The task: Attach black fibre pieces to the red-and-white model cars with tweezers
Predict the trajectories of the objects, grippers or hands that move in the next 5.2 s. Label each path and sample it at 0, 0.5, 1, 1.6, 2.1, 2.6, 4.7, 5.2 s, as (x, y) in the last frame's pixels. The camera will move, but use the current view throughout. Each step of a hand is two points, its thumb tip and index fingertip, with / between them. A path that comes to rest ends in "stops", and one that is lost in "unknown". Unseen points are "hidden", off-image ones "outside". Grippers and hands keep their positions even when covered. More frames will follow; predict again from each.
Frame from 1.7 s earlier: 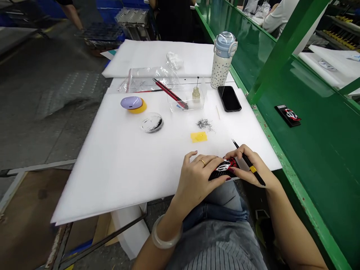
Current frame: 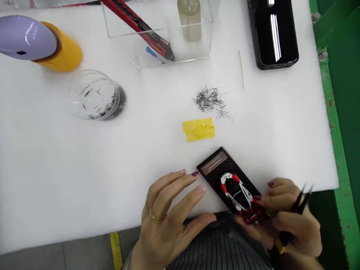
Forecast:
black tweezers with yellow band: (292, 221) (286, 225) (282, 227) (322, 231) hidden hidden hidden hidden
red-and-white model car on black base: (236, 191) (236, 199) (237, 195) (240, 139) (222, 142) (214, 150) (228, 185) (230, 182)
left hand: (209, 204)/(201, 189) (209, 202)/(206, 189) (222, 217)/(211, 187) (228, 230)/(209, 179) unknown
right hand: (242, 212)/(270, 231) (253, 217)/(264, 225) (235, 238)/(262, 230) (273, 211)/(306, 210) unknown

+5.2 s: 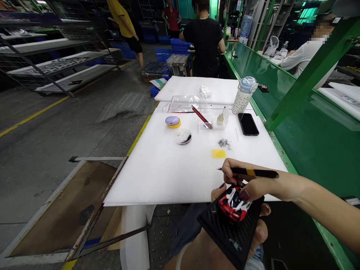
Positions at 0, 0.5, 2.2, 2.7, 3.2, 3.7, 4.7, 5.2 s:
black tweezers with yellow band: (249, 172) (304, 198) outside outside (243, 126) (247, 123) (240, 152) (247, 119)
red-and-white model car on black base: (234, 210) (230, 190) (339, 194) (339, 194) (339, 194) (339, 194) hidden hidden
red-and-white model car on black base: (353, 202) hidden outside (311, 219) (215, 179) (211, 182) (213, 185) (212, 179)
thin glue needle with ball end: (223, 111) (223, 111) (223, 111) (223, 111) (223, 111) (229, 130) (222, 164) (222, 132)
right hand: (240, 199)/(235, 178) (255, 204)/(265, 190) outside (333, 240)/outside (233, 117)/(231, 125) (234, 117)/(240, 127) (224, 149)/(233, 159) (234, 103)/(238, 114)

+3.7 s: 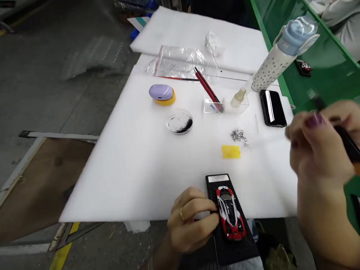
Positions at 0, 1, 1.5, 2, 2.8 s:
black tweezers with yellow band: (340, 131) (286, 175) (327, 116) (265, 96) (277, 129)
red-and-white model car on black base: (229, 216) (229, 212) (232, 212) (240, 222) (241, 200)
thin glue needle with ball end: (278, 136) (247, 185) (249, 127) (250, 86) (248, 88)
left hand: (215, 217)/(218, 218) (206, 214)/(216, 222) (216, 221)/(220, 220) (214, 232)/(224, 237) (214, 212)/(221, 221)
right hand: (300, 110)/(305, 133) (253, 161)/(265, 176) (304, 74)/(300, 100) (253, 73)/(257, 84) (257, 132)/(260, 137)

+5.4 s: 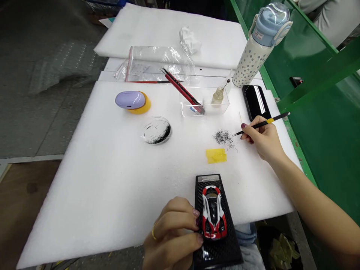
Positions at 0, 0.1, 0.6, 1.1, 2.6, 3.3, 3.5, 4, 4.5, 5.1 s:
black tweezers with yellow band: (262, 124) (260, 120) (262, 121) (265, 123) (266, 184) (254, 186) stops
red-and-white model car on black base: (214, 217) (214, 216) (214, 218) (215, 217) (215, 211) (214, 209) (214, 208) stops
left hand: (189, 238)/(200, 243) (190, 238)/(201, 243) (192, 241)/(200, 245) (191, 241)/(201, 244) (194, 229)/(207, 234) (194, 233)/(208, 236) (192, 235)/(207, 237) (195, 232)/(207, 237) unknown
right hand: (237, 124)/(250, 129) (237, 123)/(249, 126) (241, 124)/(251, 125) (241, 122)/(253, 126) (249, 181)/(259, 189) (239, 188)/(249, 193) stops

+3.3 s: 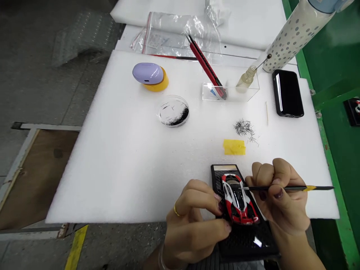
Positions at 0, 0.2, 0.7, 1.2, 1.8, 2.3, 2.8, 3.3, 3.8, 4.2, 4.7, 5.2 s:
black tweezers with yellow band: (291, 188) (290, 188) (289, 187) (289, 187) (289, 187) outside (327, 224) outside outside outside (264, 83) (321, 106)
red-and-white model car on black base: (240, 205) (240, 205) (240, 205) (240, 205) (240, 205) (260, 212) (288, 212) outside outside stops
red-and-white model car on black base: (354, 111) (354, 111) (354, 111) (354, 111) (354, 111) (354, 111) (354, 111) (354, 111) (305, 169) (275, 204) (221, 194) (224, 211)
thin glue needle with ball end: (262, 63) (262, 63) (262, 63) (262, 63) (262, 63) (262, 63) (262, 63) (262, 63) (262, 63) (262, 63) (259, 65) (255, 115)
right hand: (272, 187)/(279, 195) (269, 186)/(277, 194) (268, 187)/(276, 194) (268, 186)/(276, 193) (270, 188)/(277, 194) (329, 203)/(307, 205) (292, 210)/(313, 215) outside unknown

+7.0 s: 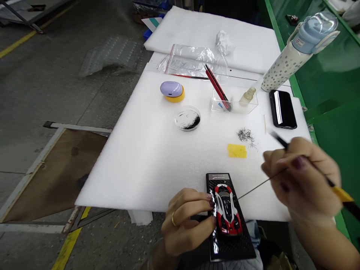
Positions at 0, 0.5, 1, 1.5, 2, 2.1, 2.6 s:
black tweezers with yellow band: (326, 180) (309, 86) (325, 111) (278, 115) (273, 115) (272, 115) (292, 121)
thin glue needle with ball end: (260, 185) (273, 75) (260, 87) stops
left hand: (207, 214)/(214, 222) (212, 219)/(215, 223) (212, 217)/(214, 223) (213, 222)/(214, 223) (213, 220)/(212, 224) (211, 220)/(211, 224) (211, 213)/(212, 223)
right hand: (298, 152)/(299, 173) (293, 44)/(304, 73) (320, 83)/(280, 103) (255, 118)/(260, 123) (252, 119)/(259, 123) (252, 119)/(259, 123) (266, 123)/(273, 128)

